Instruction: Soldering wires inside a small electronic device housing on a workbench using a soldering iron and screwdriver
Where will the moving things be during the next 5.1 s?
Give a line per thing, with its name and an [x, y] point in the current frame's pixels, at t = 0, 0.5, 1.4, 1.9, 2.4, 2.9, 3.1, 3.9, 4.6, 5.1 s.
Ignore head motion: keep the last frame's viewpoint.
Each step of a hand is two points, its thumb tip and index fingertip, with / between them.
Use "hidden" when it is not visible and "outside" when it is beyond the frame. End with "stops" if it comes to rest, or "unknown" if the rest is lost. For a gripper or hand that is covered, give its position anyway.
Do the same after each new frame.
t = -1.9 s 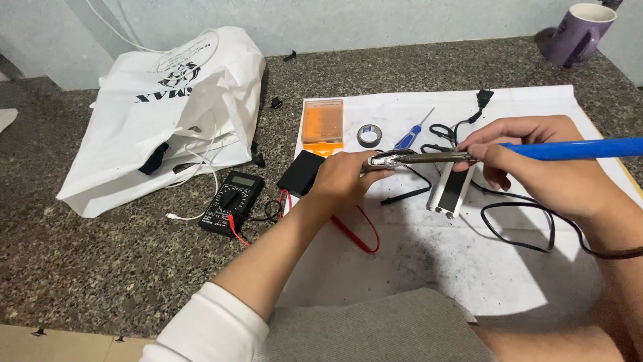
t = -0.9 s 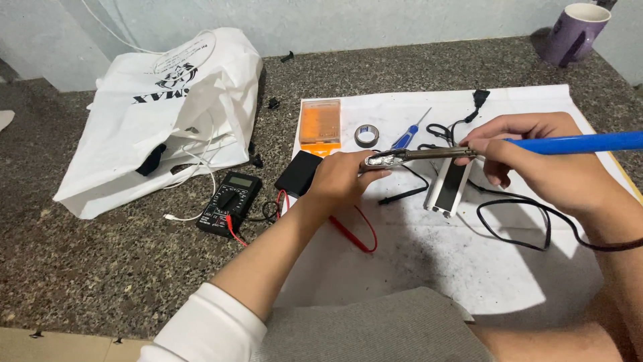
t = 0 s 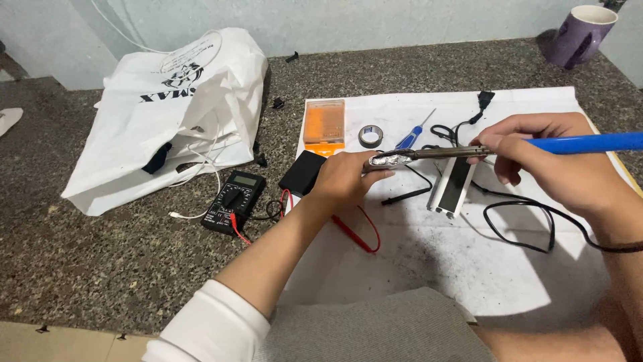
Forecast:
blue-handled soldering iron: [535, 147] [529, 150] [523, 149] [524, 150] [524, 151] [542, 145] [541, 146] [547, 144] [524, 149] [523, 149]
right hand: [485, 139]/[479, 151] [484, 145]/[474, 157] [478, 145]/[470, 154] [476, 146]/[468, 157] [472, 148]/[466, 156] [489, 136]/[485, 155] [489, 137]/[486, 158] [491, 137]/[490, 155] [476, 144]/[471, 154] [477, 146]/[471, 154]

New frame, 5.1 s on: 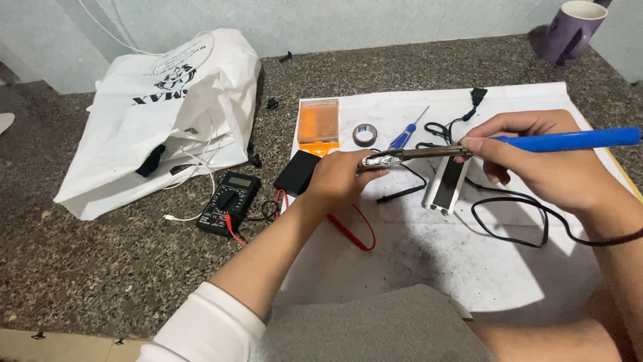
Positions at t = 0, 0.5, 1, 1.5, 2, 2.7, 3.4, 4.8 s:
blue-handled soldering iron: [513, 145] [513, 144] [508, 147] [520, 142] [504, 146] [510, 150] [489, 157] [523, 147]
right hand: [468, 142]/[463, 150] [467, 141]/[463, 148] [463, 146]/[460, 150] [471, 142]/[467, 143] [460, 148]/[461, 149] [466, 146]/[454, 150] [447, 160]/[441, 160] [467, 138]/[453, 149]

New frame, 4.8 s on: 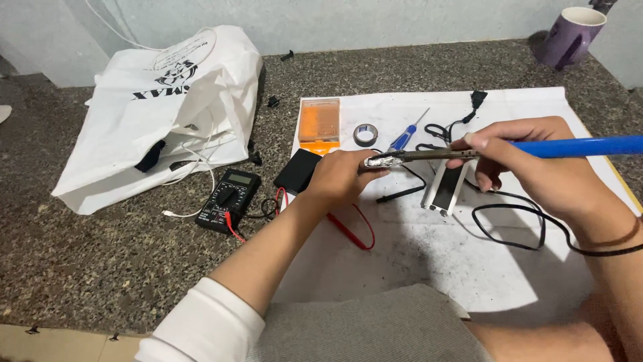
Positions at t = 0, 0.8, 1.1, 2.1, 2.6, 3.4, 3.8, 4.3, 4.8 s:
blue-handled soldering iron: [523, 150] [535, 144] [536, 145] [540, 143] [554, 157] [526, 181] [518, 182] stops
right hand: [469, 140]/[454, 150] [483, 122]/[463, 145] [483, 124]/[463, 146] [486, 117]/[464, 141] [507, 113]/[474, 143] [484, 138]/[464, 154] [470, 146]/[454, 161] [470, 147]/[453, 162] [470, 149]/[453, 166]

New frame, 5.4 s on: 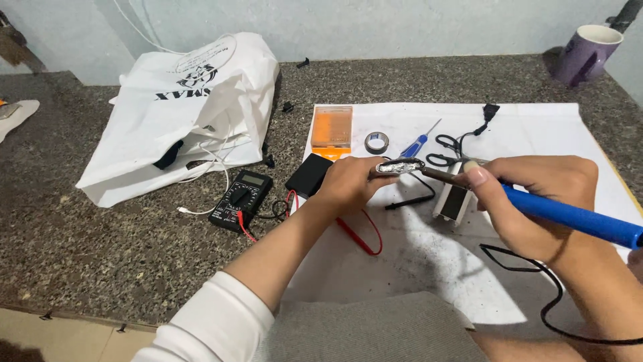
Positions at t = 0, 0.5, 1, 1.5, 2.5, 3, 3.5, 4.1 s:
blue-handled soldering iron: [519, 199] [532, 196] [534, 195] [538, 197] [529, 194] [529, 195] [523, 196] [523, 199]
right hand: [473, 165]/[469, 190] [485, 156]/[470, 180] [486, 156]/[470, 179] [491, 156]/[472, 177] [483, 159]/[465, 182] [479, 160]/[463, 182] [474, 164]/[457, 182] [473, 166]/[460, 189]

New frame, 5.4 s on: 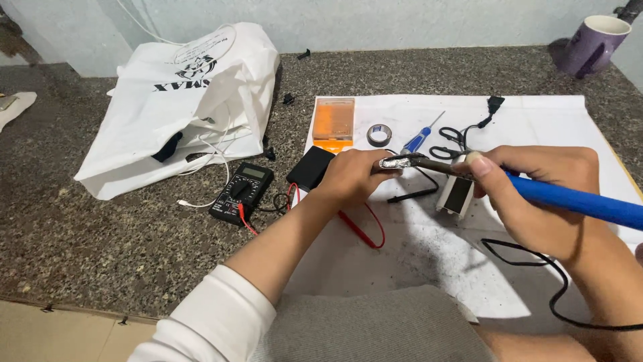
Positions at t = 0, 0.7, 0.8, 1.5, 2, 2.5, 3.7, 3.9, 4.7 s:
blue-handled soldering iron: [524, 188] [519, 190] [520, 190] [510, 190] [505, 191] [509, 191] [527, 187] [528, 188] [534, 183]
right hand: [475, 157]/[458, 171] [468, 164]/[461, 183] [468, 164]/[458, 181] [462, 165]/[453, 188] [454, 170]/[446, 177] [458, 168]/[447, 176] [476, 156]/[460, 170] [480, 154]/[463, 168] [483, 148]/[466, 170]

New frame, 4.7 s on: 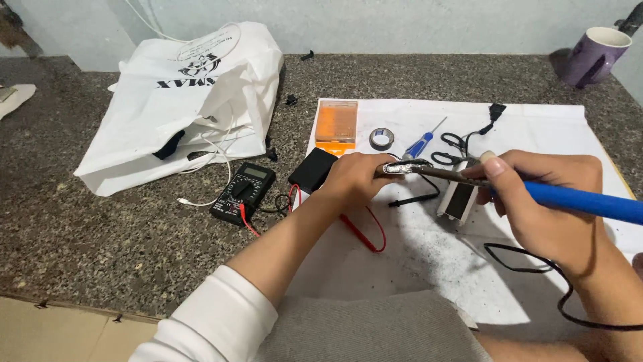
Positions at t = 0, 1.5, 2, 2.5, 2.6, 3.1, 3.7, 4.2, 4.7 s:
blue-handled soldering iron: [539, 193] [513, 210] [511, 167] [527, 181] [527, 181] [515, 186] [517, 187] [563, 146] [585, 125]
left hand: [400, 181]/[398, 172] [390, 184]/[397, 168] [404, 177]/[394, 173] [392, 182]/[399, 170] [391, 182]/[400, 170] [385, 182]/[396, 175] [388, 182]/[397, 170] [402, 180]/[398, 171] [401, 179]/[394, 173]
right hand: [489, 157]/[470, 178] [461, 185]/[456, 197] [468, 157]/[466, 160] [473, 162]/[469, 174] [472, 163]/[469, 175] [464, 168]/[464, 177] [467, 170]/[468, 179] [512, 141]/[515, 132] [542, 114]/[545, 120]

